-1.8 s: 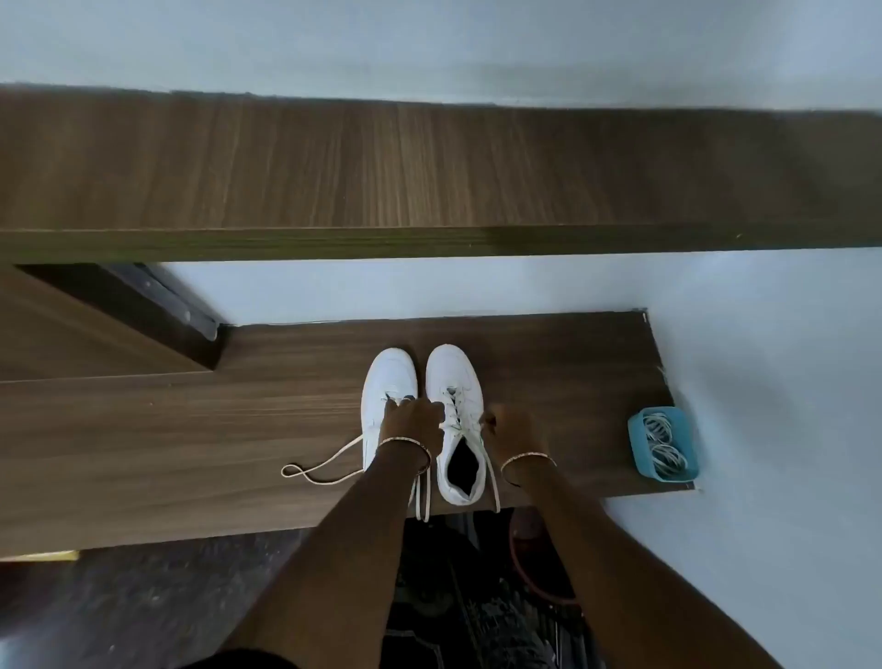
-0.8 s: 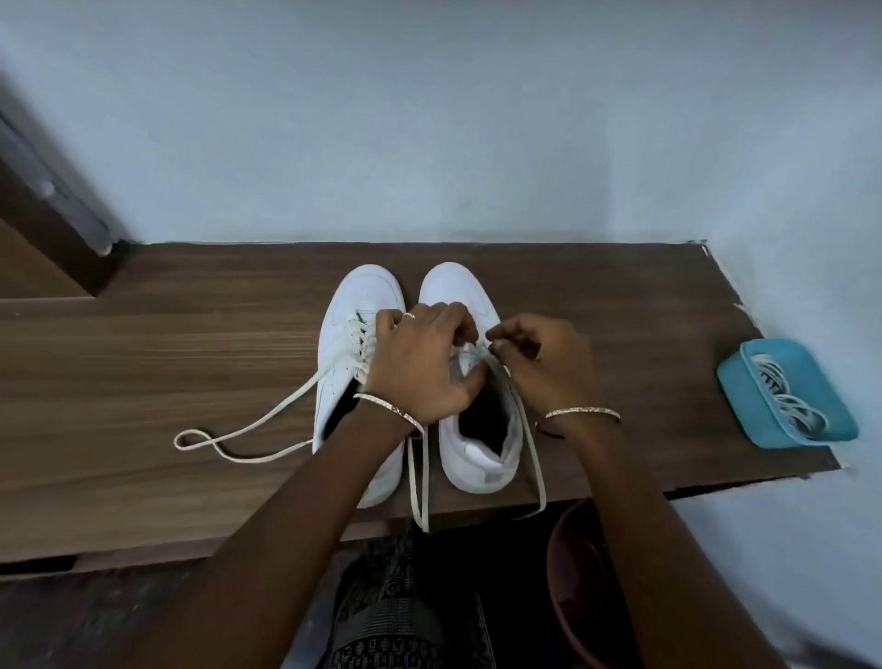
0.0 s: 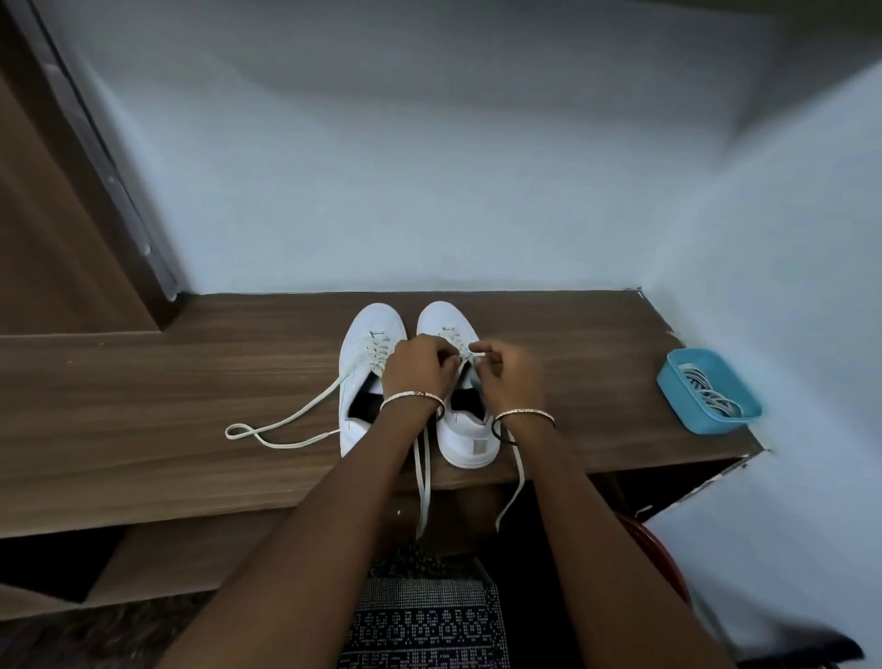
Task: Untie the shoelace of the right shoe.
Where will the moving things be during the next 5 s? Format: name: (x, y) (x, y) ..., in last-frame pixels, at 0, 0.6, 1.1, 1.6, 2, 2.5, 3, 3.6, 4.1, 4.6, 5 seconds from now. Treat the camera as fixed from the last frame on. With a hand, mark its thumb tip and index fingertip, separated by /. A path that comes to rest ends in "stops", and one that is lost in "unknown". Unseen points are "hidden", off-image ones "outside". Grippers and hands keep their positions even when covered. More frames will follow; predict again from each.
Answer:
left hand: (453, 358)/(456, 356) (459, 350)/(448, 354) (457, 352)/(458, 351) (442, 346)/(450, 352) (358, 294)/(355, 309) (327, 329)/(311, 323) (465, 365)/(454, 359) (466, 355)/(464, 351) (463, 352)/(461, 352) (445, 337)/(443, 337) (441, 340)/(445, 345)
right hand: (483, 361)/(470, 349) (475, 362)/(472, 359) (468, 359)/(465, 353) (492, 344)/(486, 348) (578, 320)/(584, 328) (580, 385)/(583, 386) (473, 359)/(476, 357) (469, 360)/(476, 360) stops

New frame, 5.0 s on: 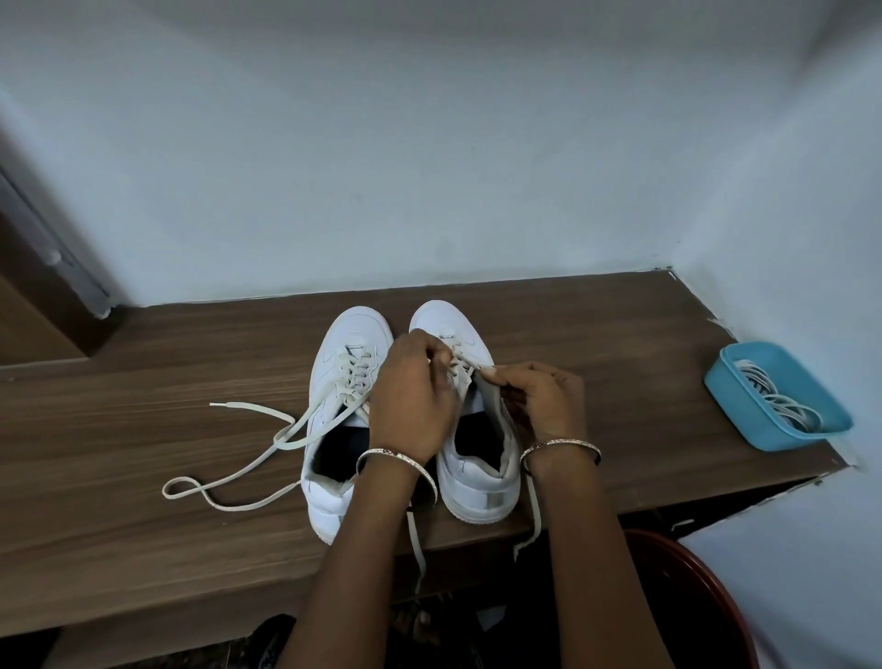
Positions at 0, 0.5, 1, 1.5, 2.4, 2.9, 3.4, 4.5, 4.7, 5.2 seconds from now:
white shoelace: (462, 364) (462, 375) (442, 355) (465, 370) (463, 365) (428, 372) (446, 367) (467, 365) (465, 362) (459, 363)
left hand: (436, 355)/(442, 360) (467, 344)/(456, 352) (392, 339)/(404, 335) (474, 372)/(472, 366) (457, 370)/(455, 373) (340, 333)/(324, 328) (414, 353)/(418, 358) (463, 387)/(438, 370) (448, 386)/(434, 385) (454, 375)/(429, 384)
right hand: (482, 380)/(489, 380) (479, 379)/(488, 383) (481, 380)/(491, 381) (479, 379)/(488, 381) (478, 380)/(491, 380) (478, 380)/(488, 378) (478, 378)/(481, 359) (493, 357)/(489, 355) (496, 369)/(494, 348) (466, 364)/(468, 368)

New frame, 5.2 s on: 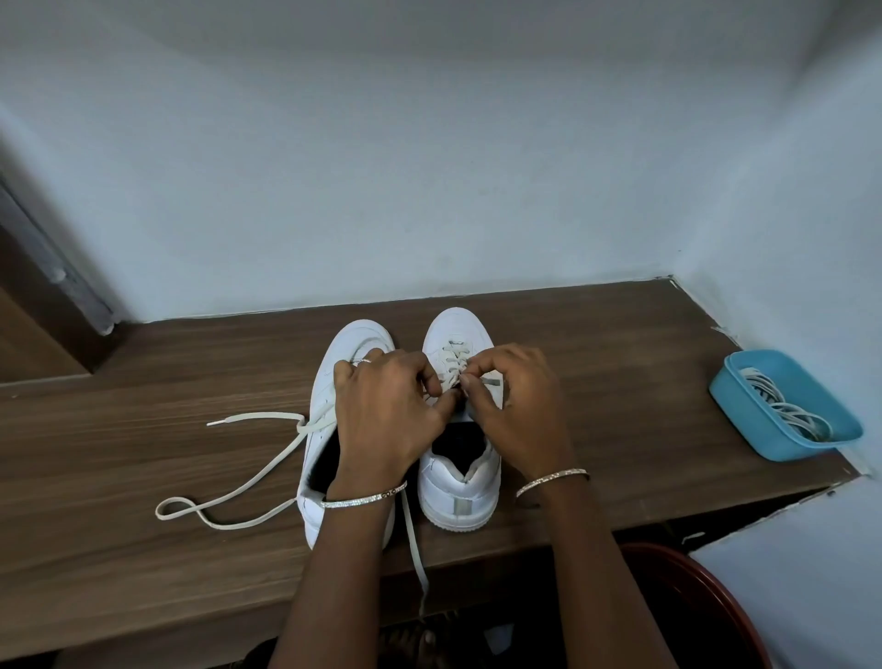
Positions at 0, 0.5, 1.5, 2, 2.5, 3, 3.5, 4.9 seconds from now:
white shoelace: (460, 375) (468, 374) (462, 381) (484, 378) (459, 375) (457, 379) (462, 379) (470, 379)
left hand: (455, 387)/(430, 396) (454, 376)/(431, 397) (442, 383)/(427, 400) (442, 384)/(427, 404) (444, 382)/(425, 403) (457, 392)/(435, 391) (454, 376)/(450, 374) (459, 378)/(455, 380)
right hand: (468, 376)/(469, 380) (494, 361)/(496, 346) (460, 389)/(457, 377) (572, 372)/(574, 371) (464, 374)/(467, 374) (523, 359)/(541, 353) (477, 400)/(484, 398) (483, 397)/(490, 403)

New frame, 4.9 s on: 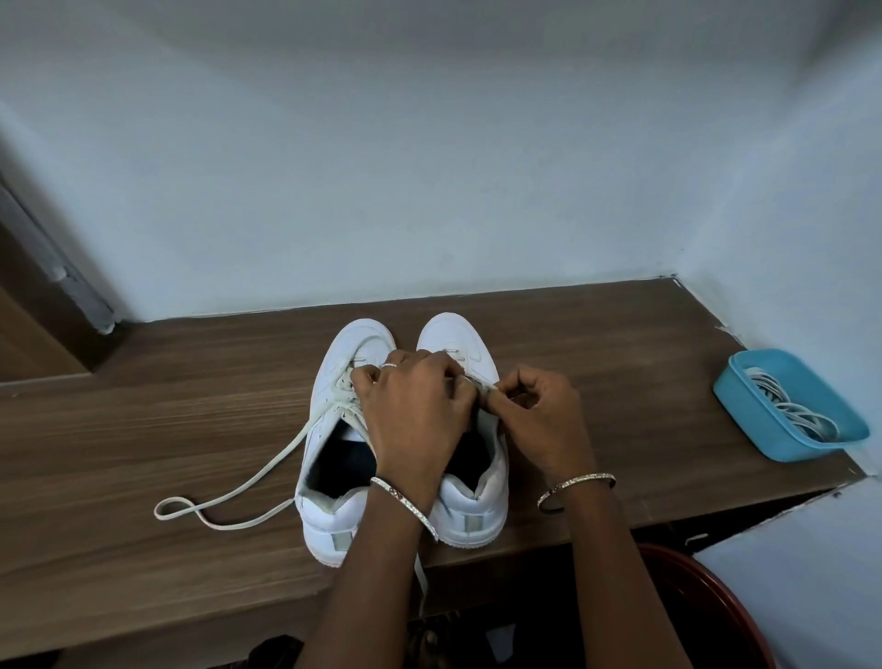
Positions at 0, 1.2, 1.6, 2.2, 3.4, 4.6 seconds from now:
white shoelace: (471, 378) (454, 375) (419, 378) (453, 380) (457, 373) (481, 376)
left hand: (460, 377)/(457, 379) (458, 372)/(444, 380) (335, 338)/(338, 340) (458, 402)/(438, 399) (443, 398)/(426, 408) (443, 398)/(428, 411)
right hand: (484, 396)/(491, 403) (485, 398)/(491, 401) (487, 399)/(493, 402) (467, 392)/(453, 375) (475, 362)/(478, 361) (552, 366)/(557, 376)

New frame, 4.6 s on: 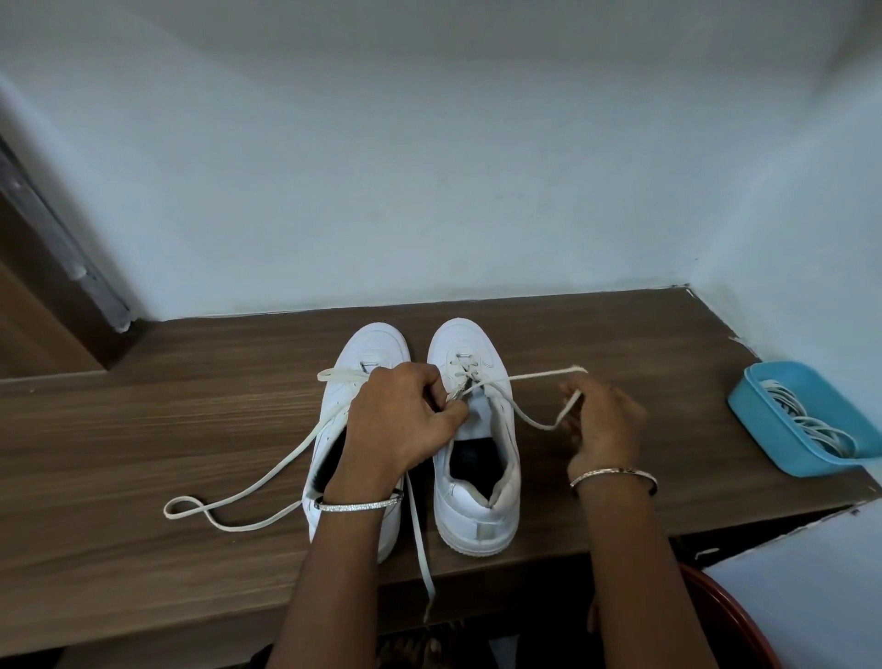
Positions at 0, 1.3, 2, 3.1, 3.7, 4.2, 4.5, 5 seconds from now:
white shoelace: (493, 382) (487, 382) (478, 380) (459, 371) (475, 383) (447, 379) (466, 373) (464, 373)
left hand: (457, 403)/(441, 416) (462, 409)/(443, 419) (472, 377)/(472, 370) (426, 348)/(429, 361) (473, 382)/(464, 375) (387, 338)/(378, 327) (456, 375)/(452, 377) (448, 363)/(445, 353)
right hand: (565, 374)/(571, 384) (531, 363)/(550, 349) (497, 393)/(505, 406) (505, 389)/(509, 402) stops

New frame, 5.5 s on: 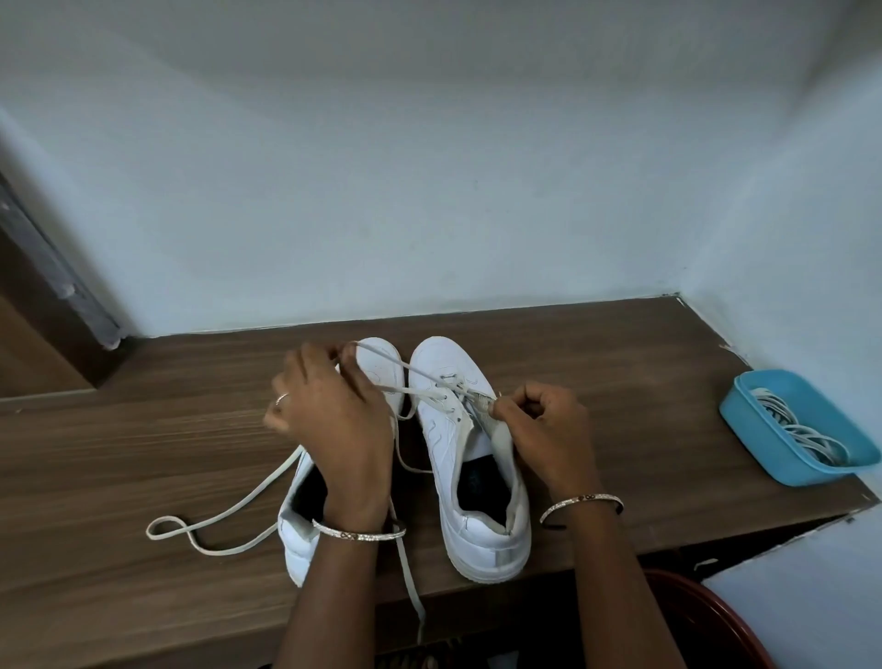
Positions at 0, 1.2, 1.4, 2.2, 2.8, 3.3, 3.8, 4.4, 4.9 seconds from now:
white shoelace: (420, 381) (456, 390) (456, 390) (473, 391) (464, 389) (457, 396) (478, 392) (455, 398) (497, 409)
left hand: (341, 353)/(336, 358) (460, 433)/(431, 440) (458, 424)/(430, 449) stops
right hand: (494, 403)/(501, 418) (492, 379)/(491, 393) (513, 380)/(516, 377) (524, 380)/(531, 377) (474, 383)/(476, 382) (492, 394)/(488, 363) (546, 369)/(555, 367) (458, 402)/(459, 399) (589, 382)/(594, 373)

